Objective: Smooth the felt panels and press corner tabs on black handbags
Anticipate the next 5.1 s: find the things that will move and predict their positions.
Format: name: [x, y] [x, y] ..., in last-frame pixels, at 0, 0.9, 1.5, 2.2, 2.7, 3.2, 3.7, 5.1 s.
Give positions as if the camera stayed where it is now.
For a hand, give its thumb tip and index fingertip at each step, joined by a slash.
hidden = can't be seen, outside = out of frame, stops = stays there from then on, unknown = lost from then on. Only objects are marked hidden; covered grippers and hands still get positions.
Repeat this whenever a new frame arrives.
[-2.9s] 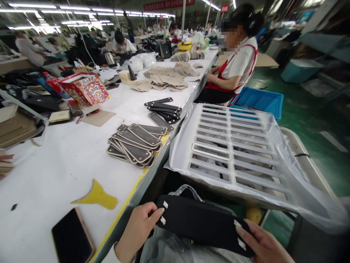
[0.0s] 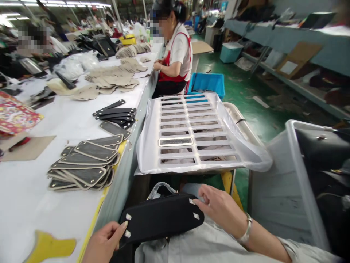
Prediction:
black handbag with white corner tabs: [162, 218] [153, 217] stops
left hand: [125, 224]/[116, 244] [108, 220]/[108, 232] [116, 225]/[110, 228] [110, 226]/[110, 232] [116, 258]/outside [104, 251]/[103, 234] [116, 226]/[119, 213] [139, 238]/[148, 213]
right hand: [196, 201]/[200, 202] [129, 246]/[123, 210] [129, 246]/[123, 211] [127, 243]/[122, 210] [128, 243]/[122, 212] [126, 246]/[122, 212] [125, 250]/[123, 211] [162, 242]/[154, 210]

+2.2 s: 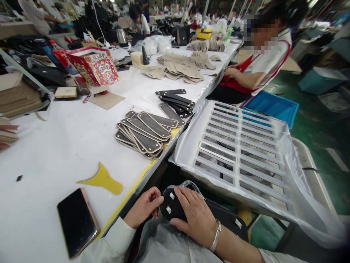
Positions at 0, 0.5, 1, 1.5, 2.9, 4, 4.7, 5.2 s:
left hand: [164, 197]/[159, 201] [164, 228]/[157, 240] [149, 213]/[147, 198] [169, 201]/[169, 190] [179, 223]/[196, 209] [180, 207]/[171, 187] [178, 208]/[173, 190] [177, 204]/[172, 189]
right hand: [173, 221]/[174, 190] [173, 222]/[174, 192] [173, 224]/[174, 192] [172, 227]/[175, 192] [213, 248]/[204, 210] [180, 216]/[182, 193] [245, 242]/[234, 222] [242, 237]/[236, 224]

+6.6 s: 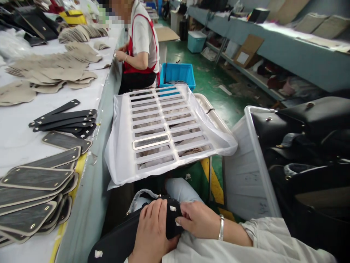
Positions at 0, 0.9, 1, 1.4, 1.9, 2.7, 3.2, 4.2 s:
black handbag with white corner tabs: [137, 234] [136, 237] [137, 236] [138, 235] [138, 242] [140, 242] [140, 236] [131, 247]
left hand: [173, 224]/[166, 202] [164, 230]/[164, 204] [165, 229]/[163, 204] [174, 229]/[164, 204] [174, 226]/[170, 206] [176, 232]/[172, 211] [175, 235]/[175, 225] [151, 250]/[145, 233]
right hand: [181, 221]/[185, 221] [177, 216]/[186, 223] [179, 212]/[188, 220] [178, 211]/[184, 218] [178, 214]/[188, 222] [175, 212]/[185, 211] [175, 206]/[171, 199] [146, 226]/[148, 219]

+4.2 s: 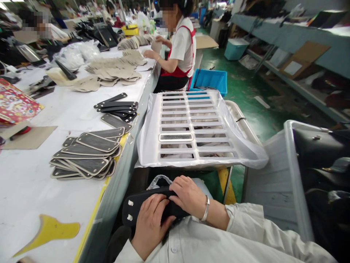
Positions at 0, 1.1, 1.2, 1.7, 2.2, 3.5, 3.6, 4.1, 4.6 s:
black handbag with white corner tabs: [157, 207] [161, 206] [160, 206] [157, 206] [149, 209] [164, 202] stops
left hand: [173, 214]/[169, 201] [168, 220]/[171, 213] [167, 216]/[166, 201] [161, 220]/[158, 192] [161, 212]/[158, 197] [166, 215]/[167, 188] [169, 211]/[170, 188] [173, 208]/[176, 188] [185, 206]/[186, 188]
right hand: [170, 197]/[172, 192] [184, 189]/[192, 190] [189, 193]/[199, 197] [171, 207]/[180, 214] [138, 210]/[149, 217] [196, 194]/[207, 201] [196, 194]/[207, 202] [198, 195]/[206, 205] [200, 197]/[205, 205]

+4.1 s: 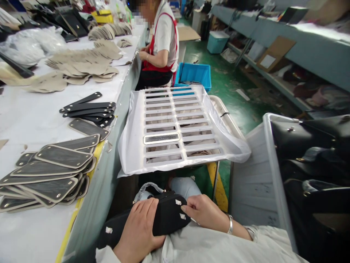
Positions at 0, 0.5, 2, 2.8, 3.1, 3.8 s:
left hand: [157, 225]/[160, 201] [170, 220]/[171, 200] [178, 223]/[178, 201] [157, 232]/[156, 205] [147, 238]/[148, 208] [174, 233]/[179, 215]
right hand: [184, 206]/[193, 215] [186, 208]/[192, 215] [186, 212]/[195, 224] [181, 212]/[194, 220] [181, 210]/[195, 218] [181, 208]/[193, 217]

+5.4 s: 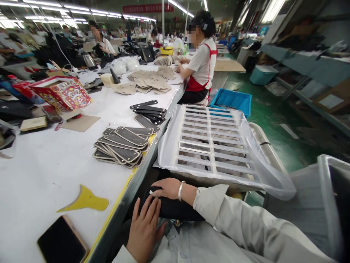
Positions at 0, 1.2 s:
black handbag with white corner tabs: [176, 207] [187, 208]
left hand: [163, 217]/[162, 202] [179, 227]/[173, 206]

